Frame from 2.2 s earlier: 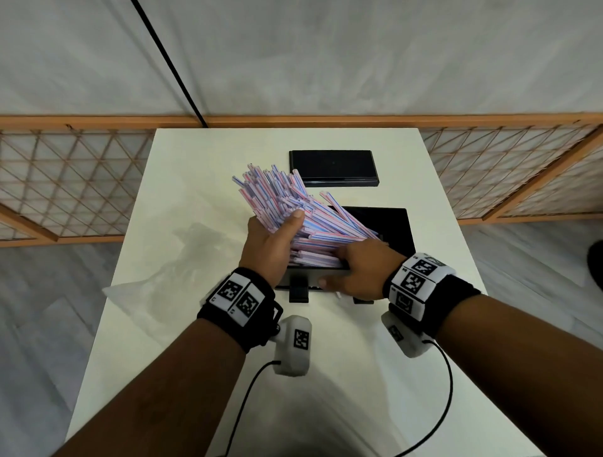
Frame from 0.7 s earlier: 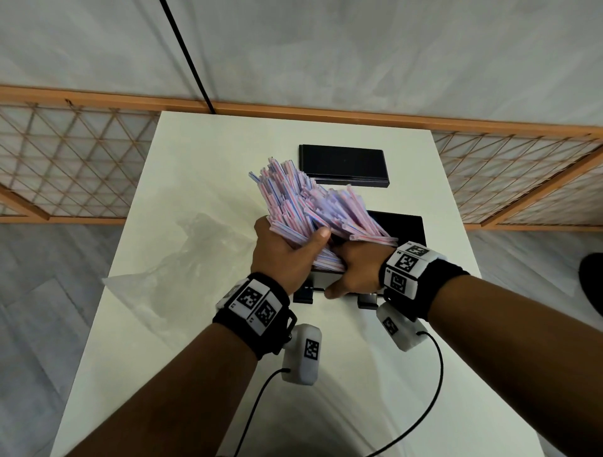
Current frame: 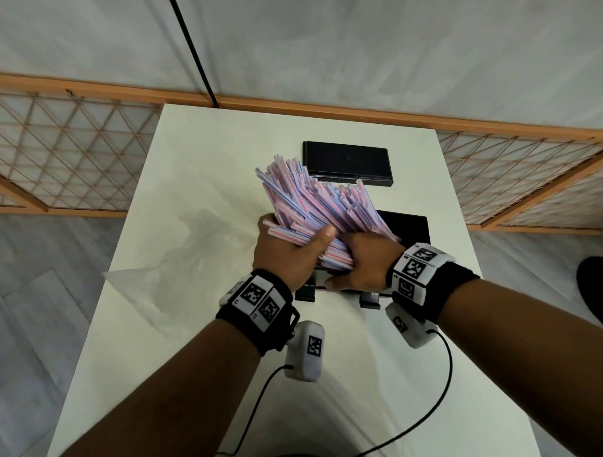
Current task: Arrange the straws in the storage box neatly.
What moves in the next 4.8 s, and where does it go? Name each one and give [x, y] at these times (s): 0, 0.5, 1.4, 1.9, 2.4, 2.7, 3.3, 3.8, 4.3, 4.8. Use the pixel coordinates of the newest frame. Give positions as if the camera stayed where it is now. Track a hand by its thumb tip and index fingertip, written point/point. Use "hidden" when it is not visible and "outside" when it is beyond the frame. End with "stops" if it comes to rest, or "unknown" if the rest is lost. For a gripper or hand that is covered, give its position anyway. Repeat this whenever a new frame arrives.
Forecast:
bundle of pink and blue striped straws: [318, 211] [319, 209] [322, 223] [325, 216] [321, 214] [322, 215] [327, 214] [325, 214] [326, 212] [328, 217]
left hand: [329, 220]/[298, 217] [330, 214]/[305, 206] [331, 214]/[304, 203] [341, 219]/[306, 208] [341, 210]/[304, 209] [337, 209]/[300, 205] [334, 200]/[297, 202] [325, 205]/[293, 210] [310, 195]/[283, 203] [317, 197]/[288, 202]
right hand: [326, 286]/[339, 262] [321, 290]/[312, 253] [358, 270]/[375, 261] [343, 289]/[358, 275] [330, 286]/[341, 271] [329, 286]/[329, 260] [317, 283]/[336, 261] [345, 280]/[346, 271] [325, 285]/[325, 267] [320, 284]/[330, 255]

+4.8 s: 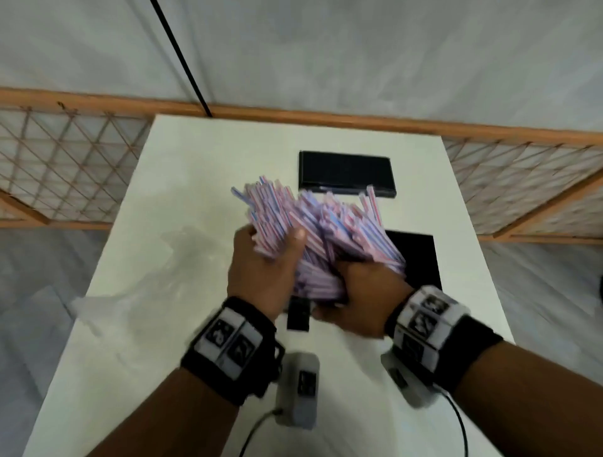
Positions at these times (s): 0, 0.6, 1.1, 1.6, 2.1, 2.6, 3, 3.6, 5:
bundle of pink and blue striped straws: [318, 236] [321, 224] [320, 230] [315, 229] [320, 227] [319, 227] [310, 227] [312, 232] [316, 231]
left hand: [303, 215]/[274, 219] [324, 219]/[287, 206] [325, 221]/[281, 208] [322, 226]/[292, 216] [330, 233]/[298, 225] [304, 229]/[289, 227] [283, 223]/[279, 238] [309, 230]/[290, 211] [317, 194]/[302, 187]
right hand: [310, 312]/[323, 277] [310, 303]/[328, 281] [305, 304]/[332, 285] [307, 312]/[333, 296] [306, 312]/[331, 290] [310, 308]/[322, 291] [314, 309]/[323, 284] [360, 305]/[351, 295] [305, 277]/[339, 240]

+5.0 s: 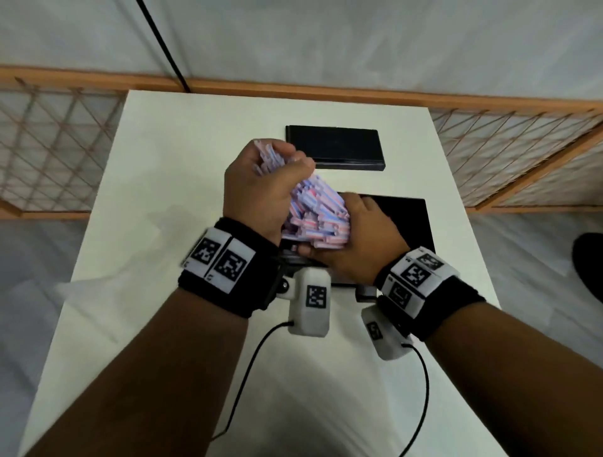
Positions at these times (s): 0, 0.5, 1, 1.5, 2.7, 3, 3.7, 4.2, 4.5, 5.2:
bundle of pink and blue striped straws: [309, 203] [300, 215] [294, 215] [306, 211] [308, 213] [302, 209] [301, 211] [305, 210] [307, 215] [301, 209]
left hand: [309, 163]/[294, 155] [242, 157]/[215, 172] [220, 184]/[248, 193] [296, 180]/[292, 187] [263, 166]/[268, 188] [263, 165]/[263, 212] [275, 172]/[259, 190] [273, 182]/[268, 206] [274, 182]/[268, 208] [260, 173]/[264, 197]
right hand: [300, 250]/[332, 212] [346, 249]/[379, 230] [345, 250]/[347, 246] [317, 261]/[339, 262] [314, 266]/[323, 246] [308, 271]/[314, 237] [333, 263]/[343, 248] [308, 267]/[334, 246] [336, 262]/[362, 238] [300, 259]/[327, 254]

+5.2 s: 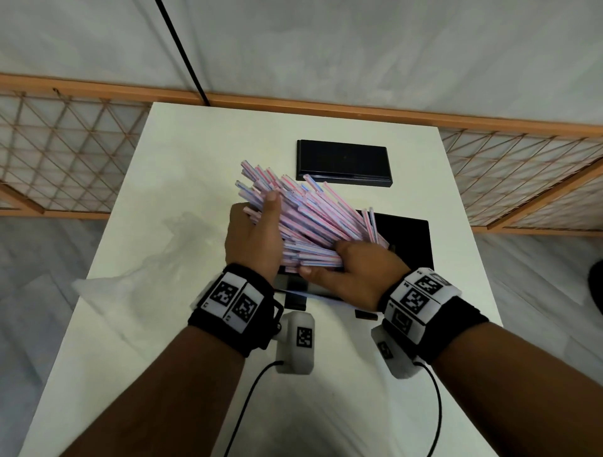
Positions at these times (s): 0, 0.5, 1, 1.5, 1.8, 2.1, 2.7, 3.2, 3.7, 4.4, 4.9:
bundle of pink and blue striped straws: [307, 221] [314, 228] [309, 230] [313, 234] [313, 234] [313, 234] [308, 230] [307, 229] [304, 229] [310, 223] [312, 225]
a few loose striped straws: [315, 296] [315, 296] [315, 296] [315, 296] [319, 309] [323, 310] hidden hidden hidden hidden hidden
left hand: [269, 185]/[271, 208] [270, 180]/[266, 201] [274, 181]/[274, 183] [248, 231]/[262, 231] [250, 236]/[270, 250] [243, 224]/[275, 237] [222, 196]/[257, 206] [266, 188]/[273, 201] [282, 186]/[276, 210] [300, 193]/[283, 199] [298, 194]/[288, 198]
right hand: [302, 269]/[330, 265] [340, 261]/[368, 249] [352, 225]/[360, 230] [379, 299]/[384, 305] [340, 324]/[342, 312] [346, 316]/[344, 313] [354, 255]/[356, 255] [335, 268]/[348, 257] [314, 259]/[340, 249] [311, 270]/[343, 264] [306, 283]/[330, 248]

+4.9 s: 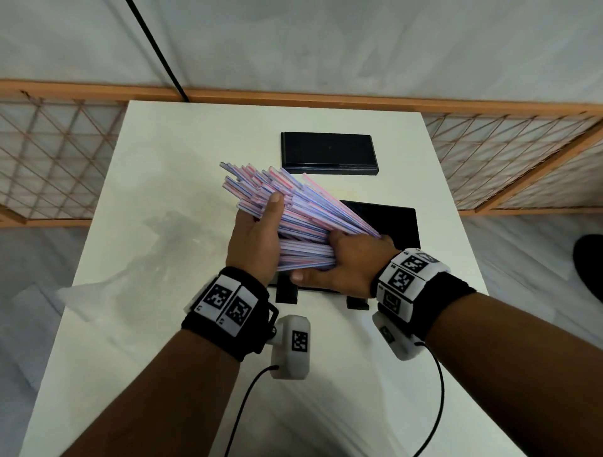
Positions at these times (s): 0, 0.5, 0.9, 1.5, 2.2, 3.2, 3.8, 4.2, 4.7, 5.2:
bundle of pink and blue striped straws: [300, 217] [302, 218] [301, 224] [299, 220] [298, 220] [299, 226] stops
left hand: [281, 186]/[273, 191] [287, 204]/[272, 218] [287, 200]/[272, 212] [285, 192]/[292, 214] [262, 181]/[276, 224] [252, 178]/[271, 194] [266, 191]/[257, 212] [276, 186]/[274, 222] [251, 176]/[246, 206] [258, 182]/[264, 221]
right hand: [295, 275]/[318, 239] [307, 250]/[349, 266] [324, 252]/[342, 251] [320, 249]/[334, 225] [316, 259]/[320, 222] [316, 254]/[326, 221] [315, 254]/[338, 238] [312, 248]/[326, 238] [324, 253]/[342, 226] [308, 254]/[334, 237]

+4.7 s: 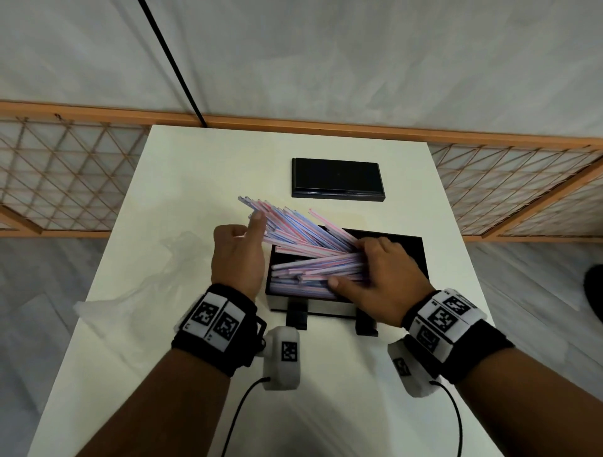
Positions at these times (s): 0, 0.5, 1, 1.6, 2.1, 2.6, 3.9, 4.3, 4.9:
bundle of pink and blue striped straws: [311, 253] [311, 251] [320, 258] [316, 258] [318, 259] [317, 264] [341, 260] [342, 267] [335, 266]
left hand: [265, 204]/[258, 231] [271, 210]/[275, 246] [288, 211]/[270, 223] [275, 201]/[271, 203] [308, 204]/[305, 201] [307, 221]/[305, 225] [318, 207]/[326, 214] [346, 225]/[344, 222] [330, 215]/[332, 218]
right hand: [331, 280]/[348, 253] [316, 279]/[341, 263] [364, 268]/[376, 243] [350, 268]/[341, 254] [327, 283]/[346, 250] [302, 290]/[318, 236] [313, 269]/[315, 250] [329, 310]/[322, 261] [329, 291]/[342, 243]

